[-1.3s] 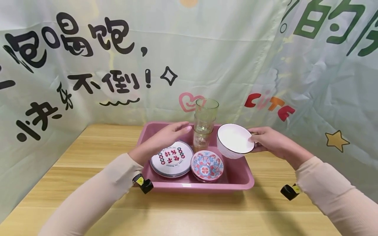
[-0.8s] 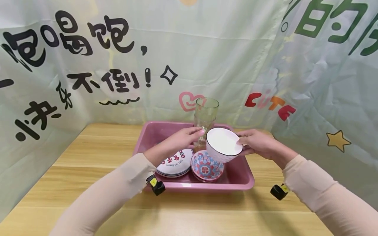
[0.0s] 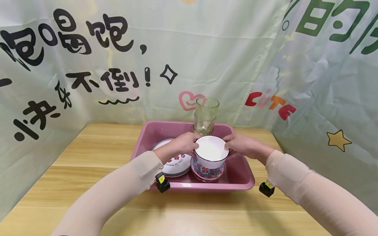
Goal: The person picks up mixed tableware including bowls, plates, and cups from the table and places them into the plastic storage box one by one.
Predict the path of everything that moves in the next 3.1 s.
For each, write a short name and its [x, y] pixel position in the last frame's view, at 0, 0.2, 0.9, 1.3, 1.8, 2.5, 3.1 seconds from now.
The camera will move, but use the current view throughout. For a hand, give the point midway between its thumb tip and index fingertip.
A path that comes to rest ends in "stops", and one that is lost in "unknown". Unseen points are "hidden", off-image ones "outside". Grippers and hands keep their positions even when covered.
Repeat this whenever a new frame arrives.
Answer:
white bowl with dark rim: [211, 152] [211, 153] [210, 158] [208, 161] stops
left hand: [204, 147] [202, 149] [201, 150] [200, 151] [198, 153] [197, 147] [179, 134]
right hand: [225, 148] [225, 150] [226, 158] [222, 162] [223, 163] [225, 155] [238, 145]

